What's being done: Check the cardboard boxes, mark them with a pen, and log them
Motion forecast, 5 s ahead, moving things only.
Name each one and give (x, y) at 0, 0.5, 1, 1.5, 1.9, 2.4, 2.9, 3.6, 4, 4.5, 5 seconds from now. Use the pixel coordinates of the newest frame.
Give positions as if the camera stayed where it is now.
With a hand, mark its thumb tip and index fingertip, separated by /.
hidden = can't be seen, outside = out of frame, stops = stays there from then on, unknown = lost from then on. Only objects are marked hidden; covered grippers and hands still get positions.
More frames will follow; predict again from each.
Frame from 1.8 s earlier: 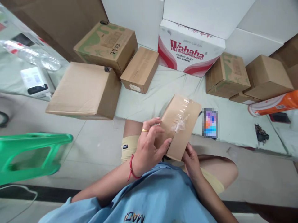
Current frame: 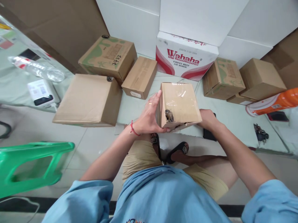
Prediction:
small plain taped cardboard box: (179, 107) (179, 107) (176, 105) (177, 105) (176, 105) (176, 105) (176, 105) (176, 106) (177, 106) (179, 108) (164, 110)
pen: hidden (232, 102) (200, 113) (202, 113) (201, 117) (196, 115) (198, 116) (198, 118) (204, 115) (230, 105) hidden
left hand: (169, 134)/(160, 92) (171, 134)/(161, 94) (172, 135)/(162, 95) (171, 136)/(162, 96) (171, 136)/(161, 95) (171, 136)/(161, 96) (171, 135)/(161, 96) (171, 134)/(161, 97) (171, 136)/(161, 96) (172, 136)/(160, 97) (165, 142)/(142, 106)
right hand: (195, 117)/(194, 116) (213, 96)/(216, 94) (184, 112)/(183, 116) (186, 114)/(187, 118) (186, 119)/(186, 123) (180, 114)/(180, 119) (181, 116)/(181, 120) (181, 120)/(182, 124) (187, 117)/(188, 123) (214, 97)/(210, 97) (192, 123)/(188, 119)

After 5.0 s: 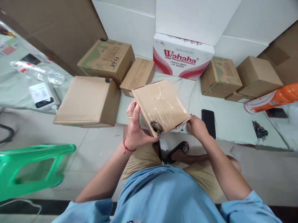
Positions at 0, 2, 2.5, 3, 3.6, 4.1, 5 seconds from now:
small plain taped cardboard box: (161, 108) hidden (168, 93) (150, 114) (150, 124) (154, 124) (172, 130)
black smartphone: (209, 124) (180, 117) (197, 116) (214, 125) stops
narrow cardboard box with white label: (138, 75) (138, 75) (138, 75) (138, 75) (138, 75) (138, 75) (132, 73)
right hand: (190, 122)/(187, 117) (170, 132)/(190, 113) (182, 129)/(207, 114) (207, 132)/(221, 126) (180, 135)/(179, 128) (160, 138)/(162, 129) (181, 143)/(180, 134)

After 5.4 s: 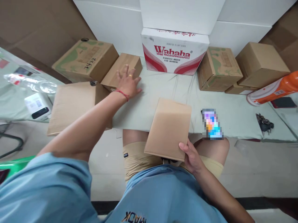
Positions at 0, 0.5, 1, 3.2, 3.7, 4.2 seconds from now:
small plain taped cardboard box: (169, 129) (173, 125) (169, 126) (96, 115) stops
cardboard box with green coconut print: (219, 69) (219, 69) (219, 69) (217, 75) (209, 77) (153, 122)
large plain cardboard box: (78, 105) (81, 106) (71, 104) (54, 103) stops
left hand: (142, 87)/(140, 80) (110, 128)/(95, 119) (109, 130)/(89, 121) (156, 148)/(153, 149) (154, 137)/(154, 139) (137, 149)/(133, 127)
right hand: (179, 143)/(176, 134) (182, 138)/(180, 131) (179, 139)/(177, 132) (221, 78)/(233, 74) (248, 84)/(225, 92) (168, 154)/(164, 136)

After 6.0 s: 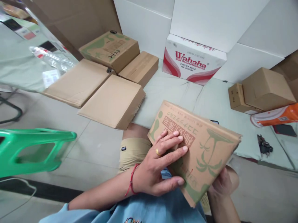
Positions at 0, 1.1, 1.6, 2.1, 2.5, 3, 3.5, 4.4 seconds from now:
cardboard box with green coconut print: (193, 149) (172, 142) (160, 129) (164, 120) (184, 116) (185, 100) (177, 104) (176, 107)
left hand: (183, 189)/(188, 149) (145, 179)/(145, 135) (150, 160)/(152, 140) (138, 141)/(148, 134) (152, 161)/(158, 128) (167, 116)/(165, 95) unknown
right hand: (216, 166)/(206, 160) (196, 167)/(190, 142) (184, 175)/(187, 146) (186, 146)/(190, 128) (193, 143)/(193, 132) (182, 137)/(187, 117) (190, 128)/(183, 121) (176, 144)/(167, 130)

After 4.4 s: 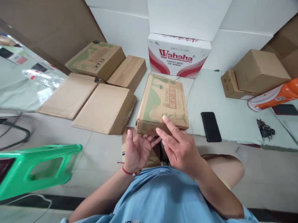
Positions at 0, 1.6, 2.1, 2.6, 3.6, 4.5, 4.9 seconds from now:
pen: hidden hidden hidden hidden (173, 81) (179, 76) (178, 78)
cardboard box with green coconut print: (163, 104) (156, 119) (162, 124) (169, 126) (175, 123) stops
left hand: (130, 127)/(148, 125) (138, 145)/(146, 135) (149, 151)/(144, 136) (172, 167)/(166, 145) (176, 154)/(175, 138) stops
right hand: (167, 141)/(155, 128) (180, 133)/(180, 123) (182, 119)/(181, 112) (197, 107)/(196, 105) (155, 95)/(157, 96) (159, 84)/(159, 84) (161, 86)/(159, 87)

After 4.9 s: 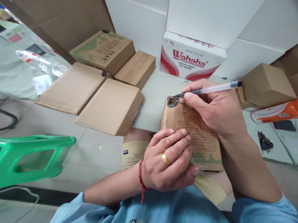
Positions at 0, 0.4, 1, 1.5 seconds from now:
pen: (207, 90) (218, 88) (202, 93) (201, 94)
right hand: (184, 95)/(183, 96) (190, 95)/(189, 97) (177, 97)/(176, 95) (177, 98)/(175, 97)

